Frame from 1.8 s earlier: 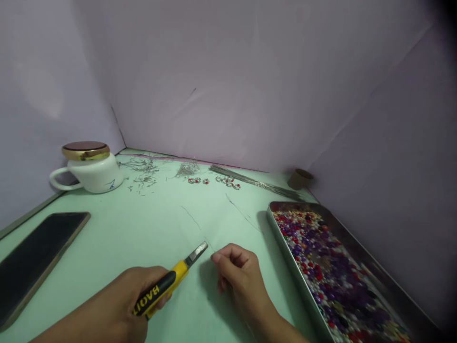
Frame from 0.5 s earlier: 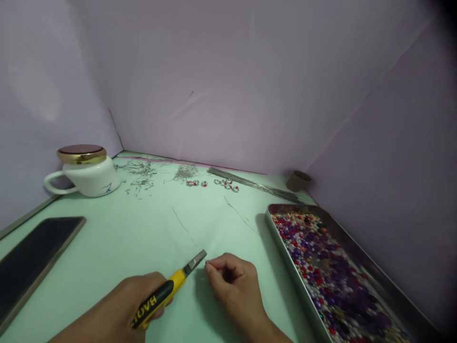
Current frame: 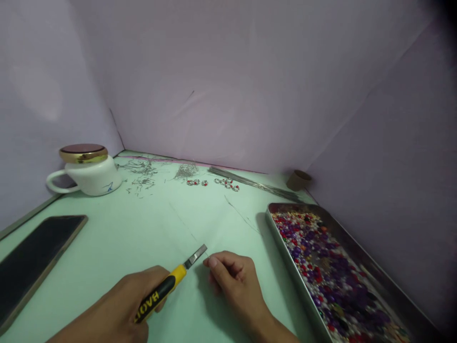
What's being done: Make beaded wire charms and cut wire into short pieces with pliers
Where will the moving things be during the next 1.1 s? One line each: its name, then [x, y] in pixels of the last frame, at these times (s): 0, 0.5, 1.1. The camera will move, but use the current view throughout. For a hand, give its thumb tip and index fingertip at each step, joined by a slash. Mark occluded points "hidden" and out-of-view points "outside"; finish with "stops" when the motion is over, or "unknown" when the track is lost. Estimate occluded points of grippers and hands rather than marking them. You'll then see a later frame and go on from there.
left hand: [133, 332]/[160, 308] [137, 338]/[163, 315] [140, 325]/[164, 307]
right hand: [208, 258]/[203, 276] [213, 251]/[207, 266] [213, 253]/[208, 270]

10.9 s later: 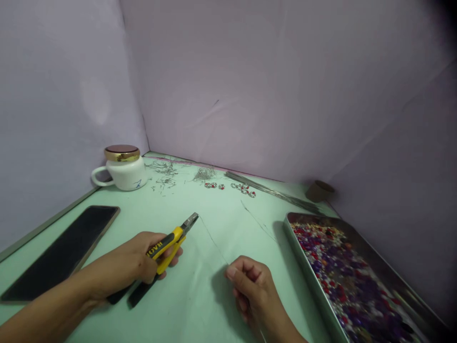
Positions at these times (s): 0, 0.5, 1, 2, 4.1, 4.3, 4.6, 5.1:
yellow and black pliers: [163, 251] [164, 247] [169, 249] [176, 258] hidden hidden hidden hidden
left hand: [155, 274]/[173, 262] [156, 273]/[174, 259] [159, 279]/[174, 264] [159, 291]/[179, 276] unknown
right hand: [225, 265]/[231, 282] [224, 267]/[231, 285] [227, 263]/[231, 276] [226, 262]/[229, 277] [226, 261]/[228, 274] [228, 261]/[229, 273] [229, 258]/[226, 268] [234, 251]/[222, 262]

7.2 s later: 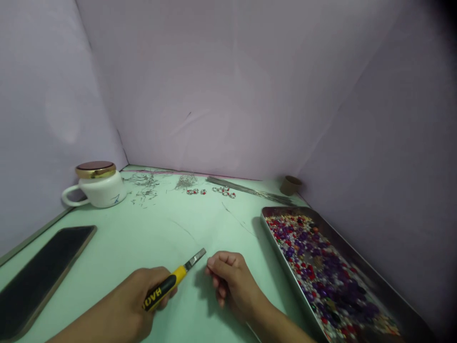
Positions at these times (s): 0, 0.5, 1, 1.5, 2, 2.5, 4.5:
yellow and black pliers: [168, 284] [162, 277] [162, 285] [153, 271] [167, 288] [177, 295] [153, 268]
long thin silver wire: [209, 261] [217, 270] [204, 263] [212, 251] [221, 242] [218, 247] [224, 244]
left hand: [141, 325]/[158, 309] [141, 317]/[162, 301] [134, 325]/[159, 309] [138, 305]/[162, 287] [159, 323]/[173, 305] [176, 329]/[186, 312] [153, 300]/[165, 278]
right hand: [205, 259]/[207, 275] [218, 241]/[200, 264] [202, 262]/[199, 272] [215, 247]/[214, 246] [225, 240]/[228, 245] [217, 248]/[219, 252] [222, 240]/[223, 263]

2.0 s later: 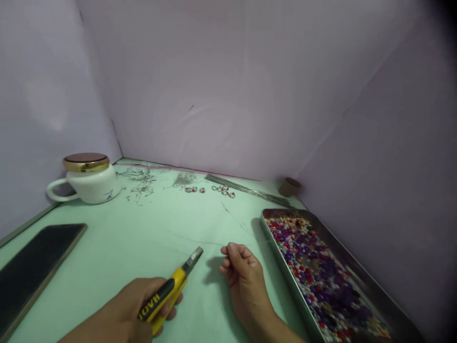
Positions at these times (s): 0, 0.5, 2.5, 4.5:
yellow and black pliers: [165, 293] [175, 301] [150, 273] [130, 250]
long thin silver wire: [223, 246] [220, 251] [227, 248] [225, 265]
left hand: [157, 332]/[171, 312] [174, 338]/[185, 318] [150, 309]/[163, 284] [152, 254]/[155, 255]
right hand: [228, 244]/[230, 248] [220, 252]/[221, 256] [225, 244]/[225, 267] [214, 284]/[231, 302]

